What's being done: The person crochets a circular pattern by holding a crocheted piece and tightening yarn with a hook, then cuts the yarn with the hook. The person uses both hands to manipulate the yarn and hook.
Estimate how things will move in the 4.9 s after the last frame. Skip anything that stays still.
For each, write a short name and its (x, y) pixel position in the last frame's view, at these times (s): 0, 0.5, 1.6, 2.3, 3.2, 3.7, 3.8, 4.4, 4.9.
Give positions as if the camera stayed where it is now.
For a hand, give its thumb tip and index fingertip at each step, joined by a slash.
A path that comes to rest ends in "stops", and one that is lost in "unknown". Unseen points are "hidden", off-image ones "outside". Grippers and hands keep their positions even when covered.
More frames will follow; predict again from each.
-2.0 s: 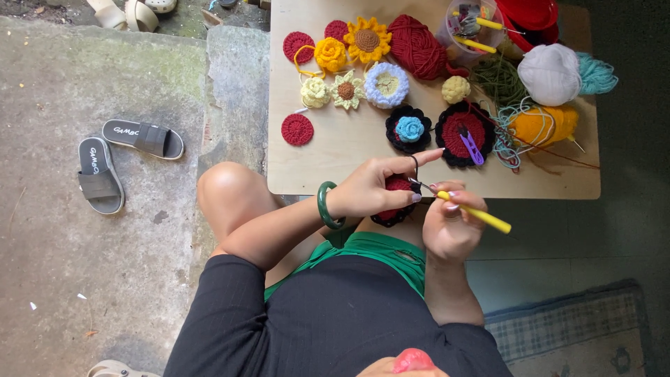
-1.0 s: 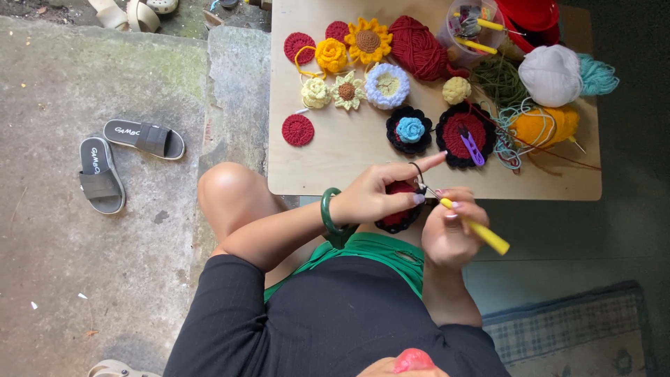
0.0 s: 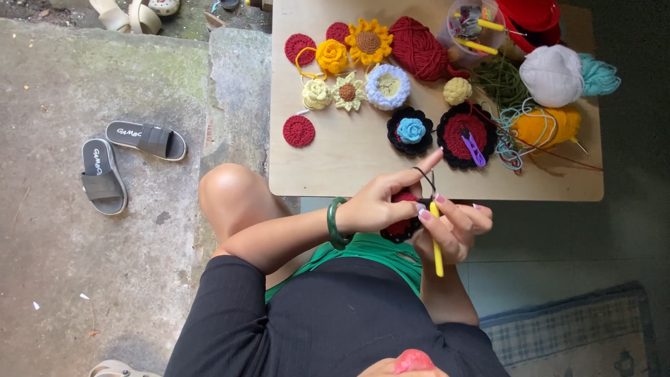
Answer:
yellow-handled crochet hook: (437, 232) (479, 211) (491, 200) (451, 222) (478, 218) (483, 204) (474, 204) (473, 216) (482, 215)
red crocheted circle with black edging, in progress: (402, 215) (384, 207) (412, 196) (411, 189) (413, 202) (416, 198) (411, 201) (403, 200) (398, 198)
left hand: (417, 209)/(439, 157) (401, 201)/(443, 172) (421, 188)/(434, 162) (425, 185)/(429, 169) (420, 206)/(438, 174) (416, 199)/(436, 160) (423, 211)/(443, 161) (422, 199)/(431, 147) (416, 199)/(431, 157)
right hand: (417, 207)/(420, 217) (477, 212)/(474, 210) (485, 197)/(478, 193) (430, 197)/(428, 196) (465, 218)/(460, 211) (479, 207)/(469, 205) (470, 207)/(462, 203) (463, 214)/(458, 214) (470, 214)/(467, 214)

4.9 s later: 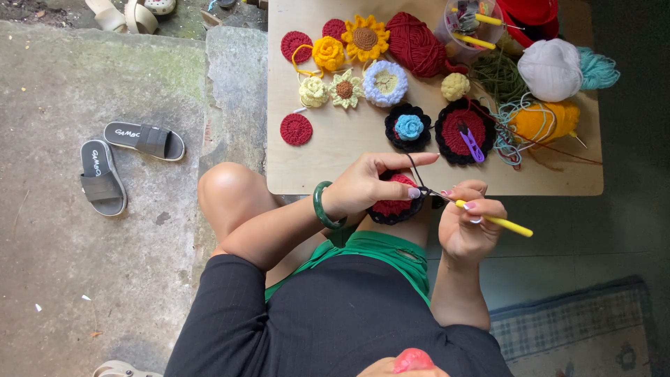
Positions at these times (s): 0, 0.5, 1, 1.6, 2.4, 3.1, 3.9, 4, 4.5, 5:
yellow-handled crochet hook: (482, 214) (464, 215) (488, 200) (496, 203) (490, 203) (477, 216) (479, 213) (482, 215) (489, 212) (444, 231)
red crocheted circle with black edging, in progress: (397, 197) (404, 199) (416, 199) (413, 194) (411, 191) (411, 196) (403, 192) (402, 192) (410, 197) (412, 210)
left hand: (415, 197)/(430, 156) (419, 194)/(426, 186) (426, 195)/(440, 173) (416, 192)/(435, 172) (413, 192)/(438, 169) (422, 209)/(437, 172) (421, 196)/(432, 154) (420, 196)/(432, 156) (424, 206)/(439, 166) (424, 202)/(430, 199)
right hand: (469, 212)/(466, 212) (453, 212)/(442, 209) (489, 201)/(478, 196) (480, 201)/(465, 198) (489, 205)/(468, 200) (467, 217)/(455, 210) (470, 212)/(465, 209) (472, 213)/(466, 211) (489, 213)/(479, 209) (435, 207)/(433, 207)

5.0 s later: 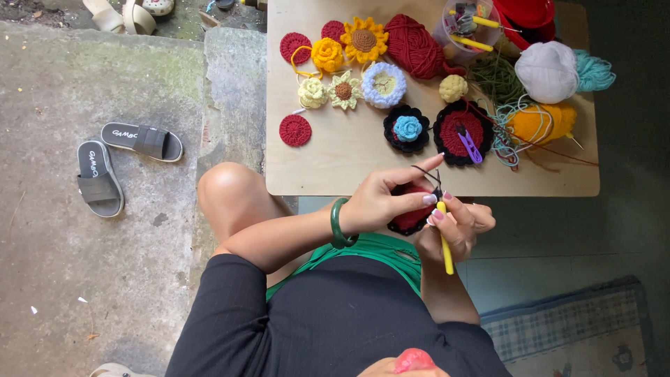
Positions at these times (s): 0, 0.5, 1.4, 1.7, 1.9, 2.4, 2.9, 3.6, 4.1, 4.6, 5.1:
yellow-handled crochet hook: (444, 230) (477, 224) (450, 215) (488, 189) (486, 184) (481, 183) (478, 190) (472, 213) stops
red crocheted circle with black edging, in progress: (411, 209) (401, 201) (415, 192) (426, 193) (423, 188) (412, 188) (407, 188) (413, 180) (413, 179) (418, 186) (415, 186)
left hand: (424, 202)/(430, 199) (421, 199)/(437, 159) (429, 188)/(438, 156) (428, 186)/(442, 148) (421, 182)/(438, 148) (414, 180)/(428, 148) (410, 179)/(424, 147) (409, 181)/(425, 141) (411, 180)/(426, 138) (409, 175)/(426, 137) (408, 172)/(426, 133)
right hand: (434, 207)/(433, 207) (466, 222)/(464, 218) (435, 203)/(431, 198) (490, 190)/(481, 183) (488, 185)/(478, 179) (484, 184)/(473, 179) (479, 193)/(459, 188) (455, 207)/(446, 198) stops

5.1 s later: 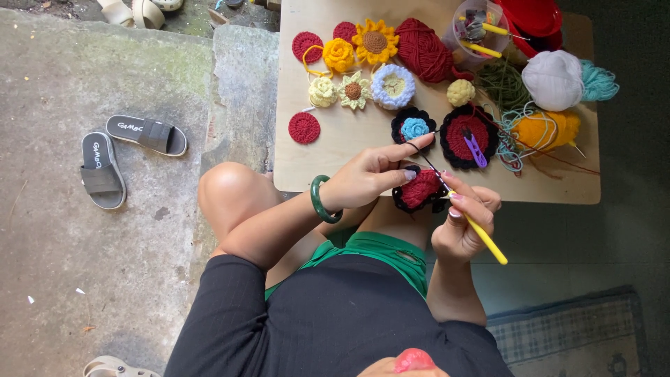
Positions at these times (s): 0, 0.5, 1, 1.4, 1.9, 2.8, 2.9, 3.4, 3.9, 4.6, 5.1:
yellow-handled crochet hook: (471, 220) (474, 217) (478, 212) (478, 212) (477, 211) (484, 205) (483, 205) (483, 210) (459, 222) (485, 209) (476, 203)
red crocheted circle with black edging, in progress: (419, 188) (417, 186) (414, 183) (414, 183) (414, 183) (409, 184) (409, 186) (404, 190) (411, 182) (408, 188) (409, 189)
left hand: (411, 175)/(431, 136) (410, 168)/(431, 128) (406, 165)/(428, 126) (407, 168)/(428, 128) (408, 167)/(429, 127) (408, 172)/(424, 126) (412, 174)/(426, 125) (411, 178)/(426, 131) (418, 179)/(427, 126) (412, 184)/(429, 135) (423, 186)/(434, 137)
right hand: (453, 212)/(448, 200) (458, 210)/(451, 198) (463, 201)/(456, 189) (465, 202)/(459, 190) (461, 202)/(454, 190) (477, 200)/(466, 192) (476, 202)/(466, 193) (473, 209)/(461, 201) (443, 214)/(441, 204) (484, 209)/(470, 200) (475, 206)/(467, 200)

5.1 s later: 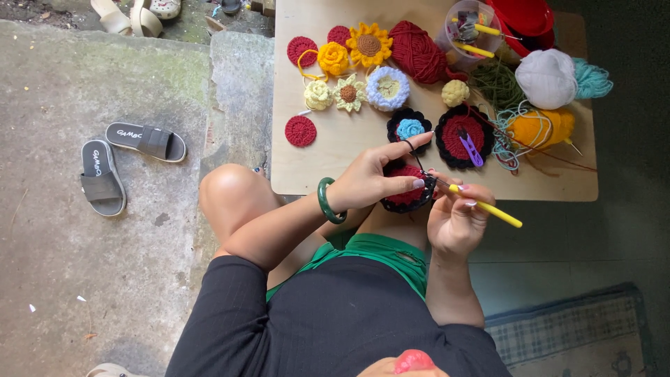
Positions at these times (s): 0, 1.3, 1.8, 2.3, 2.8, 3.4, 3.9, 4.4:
yellow-handled crochet hook: (473, 200) (475, 208) (482, 200) (436, 226) (465, 216) (466, 215) (468, 214) (452, 216)
left hand: (419, 184)/(429, 134) (420, 189)/(430, 144) (411, 189)/(429, 159) (429, 200)/(437, 157) stops
right hand: (472, 203)/(464, 197) (461, 210)/(459, 202) (485, 202)/(473, 199) (430, 198)/(423, 212) (451, 215)/(452, 207) (451, 214)/(450, 206) (454, 211)/(453, 205) (436, 212)/(438, 204)

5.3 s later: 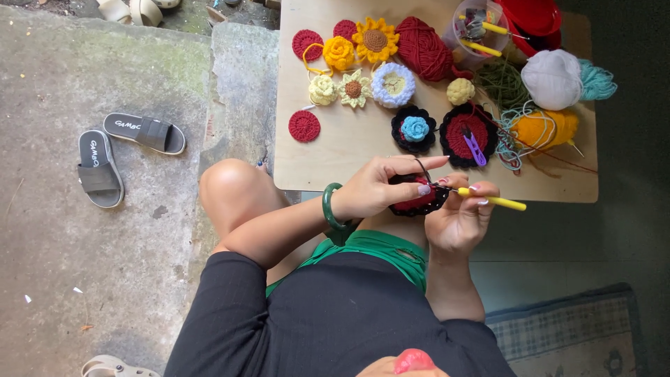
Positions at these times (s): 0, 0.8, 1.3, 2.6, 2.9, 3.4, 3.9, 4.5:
yellow-handled crochet hook: (481, 197) (484, 219) (452, 222) (470, 213) (471, 197) (466, 209) (478, 216) (485, 219)
left hand: (426, 194)/(441, 160) (419, 191)/(436, 160) (427, 201)/(441, 161) (428, 210)/(441, 178) (427, 196)/(437, 168) (428, 194)/(433, 152) (425, 191)/(431, 155) (422, 194)/(429, 159)
right hand: (484, 201)/(472, 194) (464, 218)/(453, 198) (432, 214)/(431, 209) (458, 212)/(453, 201) (471, 200)/(460, 190) (455, 210)/(452, 201) (466, 219)/(463, 208) (479, 218)/(470, 212)

